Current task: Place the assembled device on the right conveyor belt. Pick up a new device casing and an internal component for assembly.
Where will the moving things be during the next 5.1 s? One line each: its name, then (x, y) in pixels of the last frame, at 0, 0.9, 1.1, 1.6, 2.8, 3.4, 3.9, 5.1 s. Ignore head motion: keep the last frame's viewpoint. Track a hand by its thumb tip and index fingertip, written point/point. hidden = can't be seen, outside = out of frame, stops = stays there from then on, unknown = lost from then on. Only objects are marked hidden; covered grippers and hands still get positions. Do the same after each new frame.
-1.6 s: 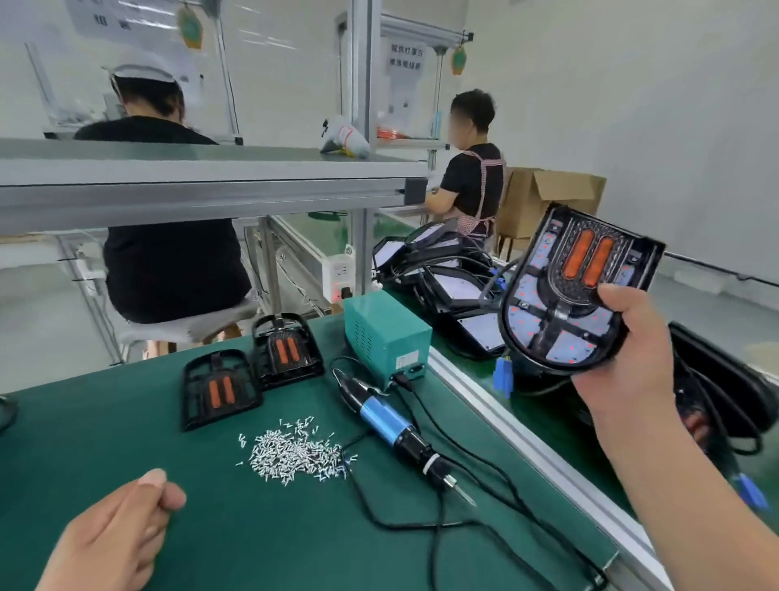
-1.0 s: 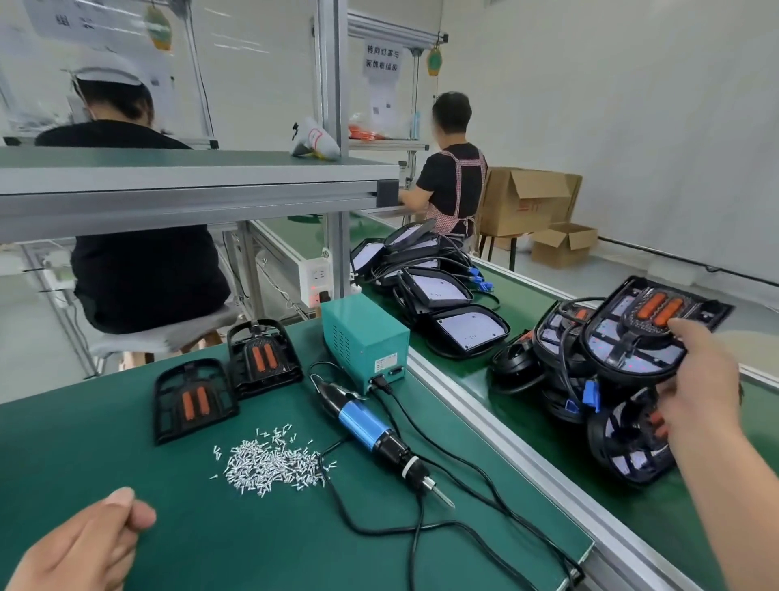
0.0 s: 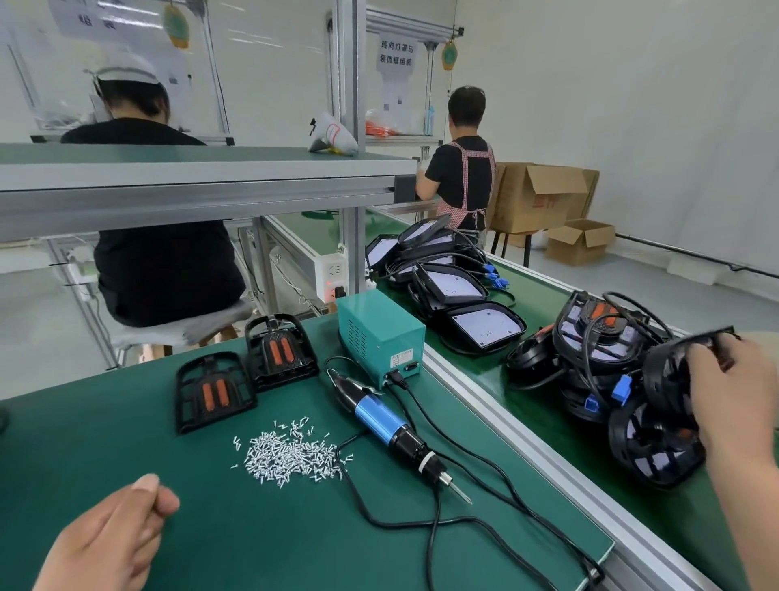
black casing with white LED board: hidden outside outside outside outside outside (67, 520) outside
left hand: (145, 480)/(174, 506) (150, 478)/(170, 509) (149, 479)/(169, 508) (82, 503)/(100, 498) (29, 500)/(34, 517) (85, 489)/(72, 522) (183, 568)/outside (133, 543)/(129, 573)
right hand: (704, 361)/(709, 368) (450, 373)/(441, 366) (344, 396)/(338, 402) (97, 439)/(98, 452) outside (46, 401)/(27, 384) (174, 475)/(126, 451) (217, 390)/(232, 395)

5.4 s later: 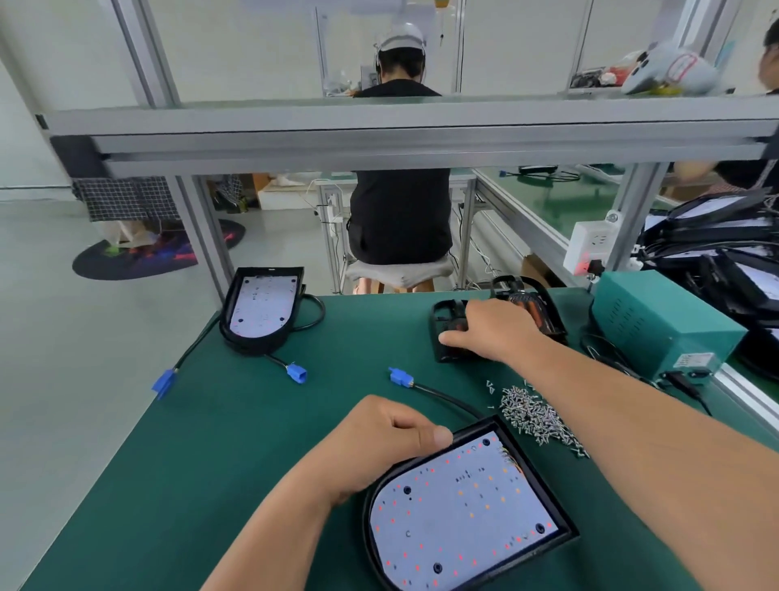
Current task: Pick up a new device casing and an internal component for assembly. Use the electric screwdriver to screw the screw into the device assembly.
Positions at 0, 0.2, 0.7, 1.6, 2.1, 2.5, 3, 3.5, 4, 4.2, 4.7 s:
black casing with white LED board: (463, 509) (465, 513) (467, 515) (461, 525) (460, 531) (463, 523) (471, 541) stops
black inner frame with orange strips: (455, 330) (452, 332) (478, 359) (477, 511) (468, 525) (470, 517) (477, 532) stops
blue and black electric screwdriver: (663, 419) (663, 419) (663, 419) (663, 419) (663, 419) (663, 419) (664, 422) (661, 416) (649, 379) (635, 356) (594, 335)
left hand: (453, 434)/(439, 454) (455, 431)/(402, 456) (449, 435)/(425, 456) (450, 413)/(424, 462) (455, 454)/(452, 456) (450, 452)/(456, 459) (465, 462)/(460, 460) (414, 383)/(416, 414) (402, 388)/(409, 390) (404, 399)/(420, 385) (415, 374)/(435, 389)
right hand: (441, 332)/(476, 331) (448, 338)/(474, 335) (500, 388)/(479, 330) (525, 528)/(467, 471) (508, 545)/(451, 496) (501, 531)/(485, 496) (654, 412)/(666, 384) (640, 424)/(671, 410) (639, 369)/(616, 363) (614, 340)/(600, 349) (575, 307)/(571, 321)

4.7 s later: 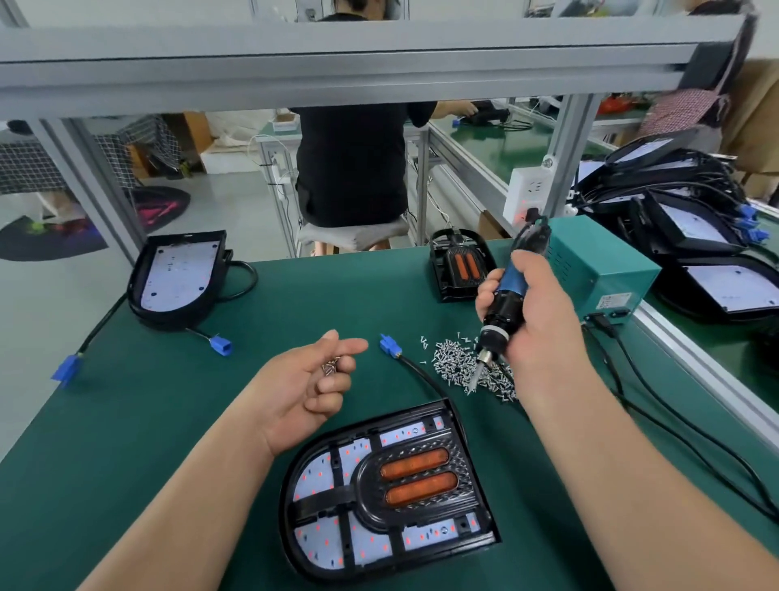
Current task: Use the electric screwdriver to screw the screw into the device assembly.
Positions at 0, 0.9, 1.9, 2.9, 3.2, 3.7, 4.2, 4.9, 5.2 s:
blue and black electric screwdriver: (514, 283) (502, 305) (501, 298) (497, 296) (494, 293) (500, 301) (538, 292) (511, 292) (500, 298)
small silver screw: hidden hidden (389, 375) (391, 375) (391, 377) (393, 378) (427, 384) (427, 417) (424, 419)
left hand: (340, 336)/(364, 350) (378, 374)/(384, 379) (383, 388)/(393, 375) (385, 393)/(392, 380) (384, 395)/(393, 382) (385, 392)/(397, 382) (394, 418)/(395, 420) stops
right hand: (499, 256)/(496, 270) (490, 270)/(492, 281) (495, 267)/(491, 272) (493, 259)/(489, 268) (494, 257)/(484, 250) (501, 259)/(488, 271) (545, 250)/(523, 258) (508, 251)/(489, 243) (494, 255)/(476, 248)

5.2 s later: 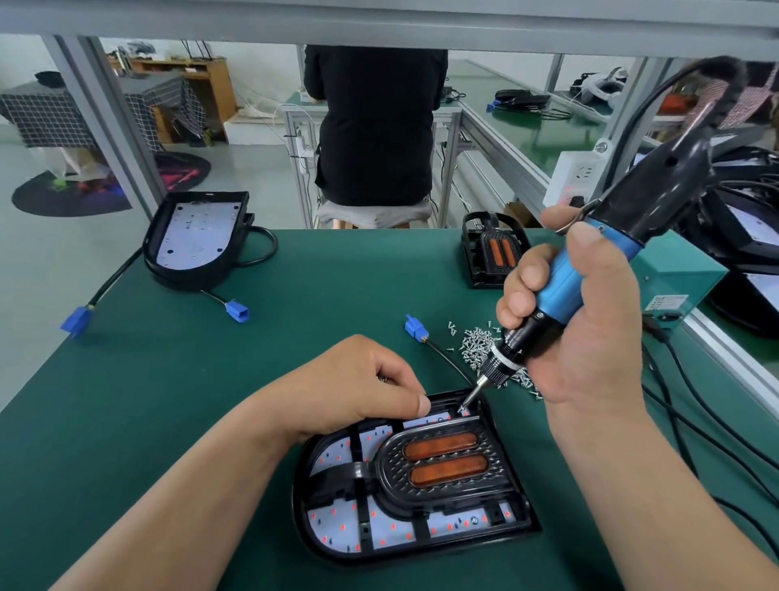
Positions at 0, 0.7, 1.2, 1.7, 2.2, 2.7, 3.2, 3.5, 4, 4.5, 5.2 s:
blue and black electric screwdriver: (575, 278) (532, 285) (526, 277) (576, 275) (563, 291) (562, 289) (561, 284) (557, 283) (553, 282) (546, 282) (544, 291)
left hand: (423, 406)/(418, 413) (425, 406)/(413, 415) (426, 407)/(417, 415) (432, 404)/(420, 418) (403, 355)/(409, 365) (400, 366)/(418, 364) (407, 375)/(419, 363) (409, 377)/(415, 372) (411, 371)/(412, 376) (408, 365)/(409, 369) (408, 364)/(411, 368)
right hand: (566, 230)/(541, 222) (495, 254)/(487, 237) (479, 271)/(472, 253) (556, 238)/(538, 218) (562, 255)/(543, 248) (560, 248)/(545, 246) (558, 242)/(546, 241) (554, 240)/(542, 240) (548, 240)/(539, 241) (564, 234)/(542, 250) (558, 245)/(535, 259)

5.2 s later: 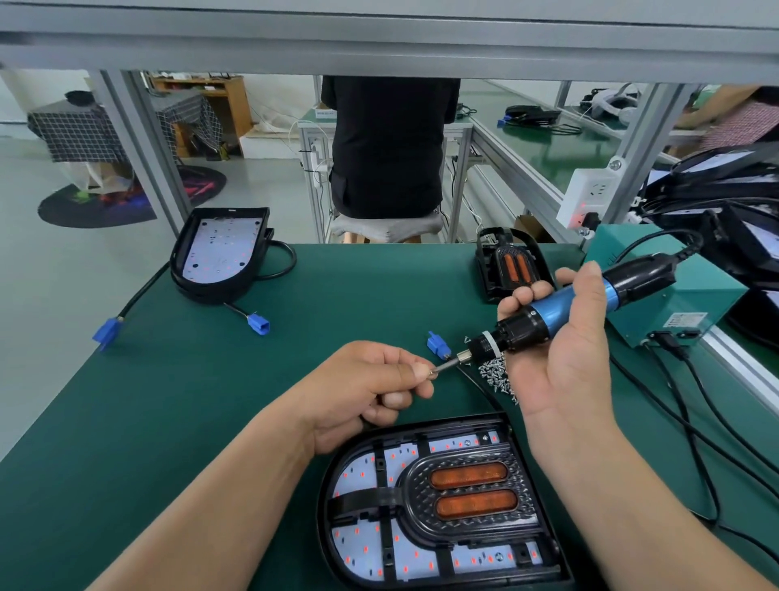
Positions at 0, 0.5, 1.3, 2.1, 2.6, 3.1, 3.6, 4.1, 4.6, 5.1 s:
blue and black electric screwdriver: (562, 308) (560, 300) (484, 317) (462, 329) (452, 334) (450, 341) (524, 306) (557, 298) (563, 295) (551, 297)
small silver screw: (433, 373) (416, 405) (391, 451) (384, 462) (380, 466) (381, 462) (388, 454) stops
left hand: (427, 378)/(430, 382) (395, 428)/(392, 441) (390, 431)/(387, 445) (390, 431)/(385, 441) (393, 430)/(387, 440) (394, 430)/(380, 446) (398, 396)/(399, 416) (394, 357)/(398, 367) (407, 387)/(426, 382) (407, 392)/(425, 386)
right hand: (576, 263)/(553, 276) (557, 251)/(540, 256) (452, 290)/(443, 269) (424, 311)/(416, 281) (404, 322)/(404, 295) (400, 330)/(375, 276) (498, 286)/(475, 237) (558, 261)/(540, 246) (564, 254)/(549, 240) (549, 259)/(535, 244)

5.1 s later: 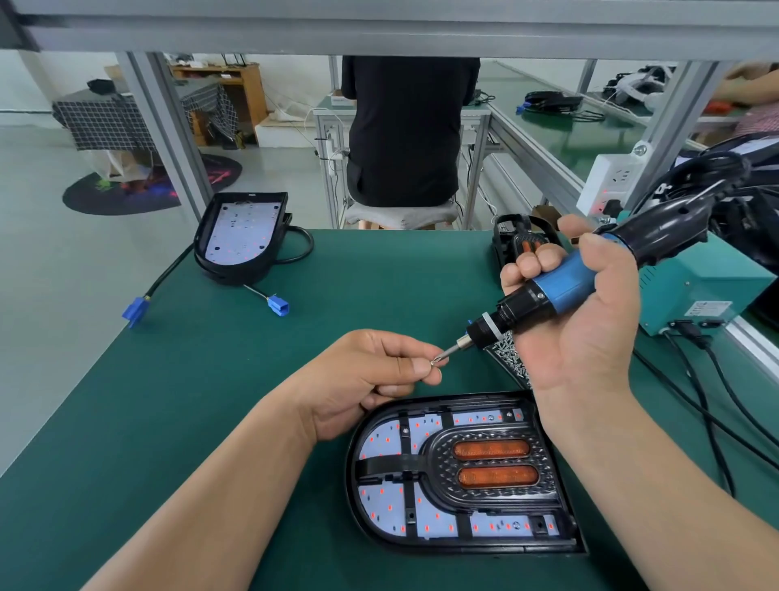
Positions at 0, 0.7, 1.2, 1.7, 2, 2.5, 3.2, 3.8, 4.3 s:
black casing with white LED board: (463, 472) (463, 472) (462, 475) (447, 441) (447, 441) (449, 441) (450, 444) stops
blue and black electric screwdriver: (571, 280) (559, 280) (584, 283) (548, 310) (519, 329) (518, 336) (494, 345) (516, 328) (568, 300)
small silver screw: (433, 363) (434, 364) (438, 394) (422, 458) (415, 475) (418, 479) (416, 483) stops
left hand: (424, 373)/(442, 366) (425, 377)/(439, 361) (423, 403)/(424, 406) (413, 385)/(415, 388) (415, 385)/(416, 388) (416, 384)/(413, 391) (420, 388)/(403, 403) (425, 373)/(409, 394) (373, 354)/(391, 325)
right hand: (570, 242)/(556, 226) (570, 229)/(552, 246) (586, 232)/(560, 233) (526, 273)/(501, 256) (486, 300)/(464, 279) (484, 311)/(459, 285) (461, 326)/(446, 319) (498, 293)/(461, 269) (571, 250)/(544, 247)

